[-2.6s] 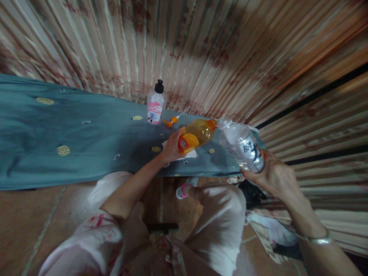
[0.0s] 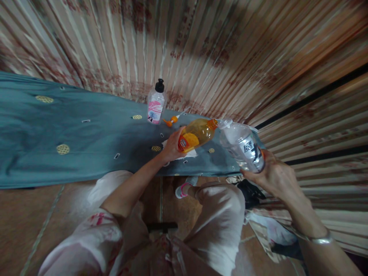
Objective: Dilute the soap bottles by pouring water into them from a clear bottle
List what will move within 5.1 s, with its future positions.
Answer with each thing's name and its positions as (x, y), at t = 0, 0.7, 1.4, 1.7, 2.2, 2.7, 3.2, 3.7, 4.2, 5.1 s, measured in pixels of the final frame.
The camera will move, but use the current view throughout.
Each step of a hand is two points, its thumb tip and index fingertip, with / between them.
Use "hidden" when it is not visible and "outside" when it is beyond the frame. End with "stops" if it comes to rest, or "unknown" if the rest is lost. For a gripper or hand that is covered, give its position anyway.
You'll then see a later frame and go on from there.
orange soap bottle: (197, 134) (197, 134) (197, 134) (197, 135) (197, 135) (197, 135) (195, 134) (193, 133) (188, 132) (185, 135)
large clear plastic water bottle: (242, 146) (243, 146) (243, 146) (243, 146) (243, 146) (242, 146) (232, 148) (226, 151) (226, 163) (223, 179)
left hand: (186, 153)/(186, 127) (186, 153)/(186, 127) (185, 153)/(186, 127) (186, 153)/(186, 127) (186, 153)/(187, 127) (187, 153)/(186, 127) (185, 154)/(184, 127) (187, 158)/(180, 124) (185, 156)/(175, 122) (195, 167)/(172, 127)
right hand: (242, 167)/(255, 155) (242, 167)/(256, 154) (242, 167)/(257, 155) (242, 168)/(256, 155) (242, 168)/(256, 155) (241, 167)/(255, 155) (226, 168)/(238, 156) (216, 168)/(229, 160) (211, 179)/(221, 174) (208, 194)/(215, 188)

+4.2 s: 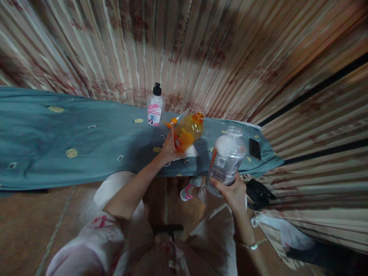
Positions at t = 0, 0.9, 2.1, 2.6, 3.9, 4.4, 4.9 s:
large clear plastic water bottle: (227, 161) (223, 176) (232, 160) (245, 132) (225, 148) (235, 148) (235, 143)
left hand: (186, 156)/(174, 123) (194, 165)/(170, 127) (261, 188)/(231, 151) (280, 156)/(252, 145) (229, 152)/(220, 147) (220, 163)/(217, 147) (192, 151)/(169, 120)
right hand: (211, 177)/(222, 173) (208, 191)/(216, 186) (239, 193)/(224, 178) (253, 164)/(242, 153) (240, 173)/(239, 159) (247, 169)/(236, 158) (254, 160)/(238, 153)

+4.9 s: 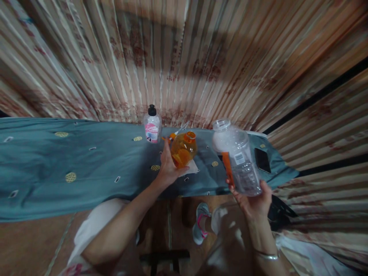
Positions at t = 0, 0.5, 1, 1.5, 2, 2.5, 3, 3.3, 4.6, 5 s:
orange soap bottle: (184, 150) (186, 149) (192, 147) (193, 148) (194, 150) (193, 151) (193, 150) stops
large clear plastic water bottle: (237, 159) (232, 154) (239, 157) (239, 160) (246, 160) (248, 160) (248, 159) (247, 158) (242, 157) (244, 157)
left hand: (191, 169)/(167, 137) (186, 165)/(175, 139) (188, 162)/(181, 136) (188, 163)/(182, 137) (191, 164)/(185, 139) (189, 167)/(183, 141) stops
right hand: (260, 179)/(241, 169) (256, 169)/(240, 162) (265, 173)/(248, 165) (265, 175)/(252, 166) (275, 178)/(266, 166) (277, 176)/(269, 164) (277, 174)/(267, 163) (275, 174)/(267, 163) (270, 173)/(259, 161) (274, 174)/(263, 162)

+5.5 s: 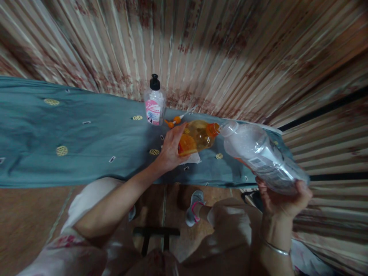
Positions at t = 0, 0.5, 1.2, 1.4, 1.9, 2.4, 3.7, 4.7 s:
right hand: (297, 181)/(292, 165) (294, 180)/(292, 167) (295, 180)/(291, 167) (294, 180)/(291, 166) (295, 179)/(288, 164) (294, 180)/(290, 166) (295, 182)/(289, 165) (294, 182)/(284, 163)

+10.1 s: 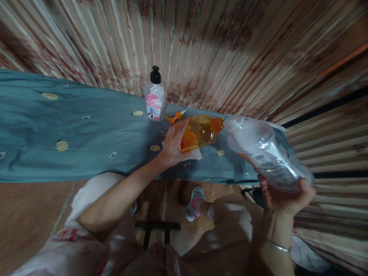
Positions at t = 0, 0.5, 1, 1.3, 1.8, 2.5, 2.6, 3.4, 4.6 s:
right hand: (302, 179)/(294, 163) (302, 180)/(291, 162) (302, 180)/(291, 162) (302, 180)/(291, 161) (302, 180)/(299, 166) (303, 181)/(291, 162) (303, 182)/(293, 163) (304, 181)/(292, 163) (302, 181)/(303, 168)

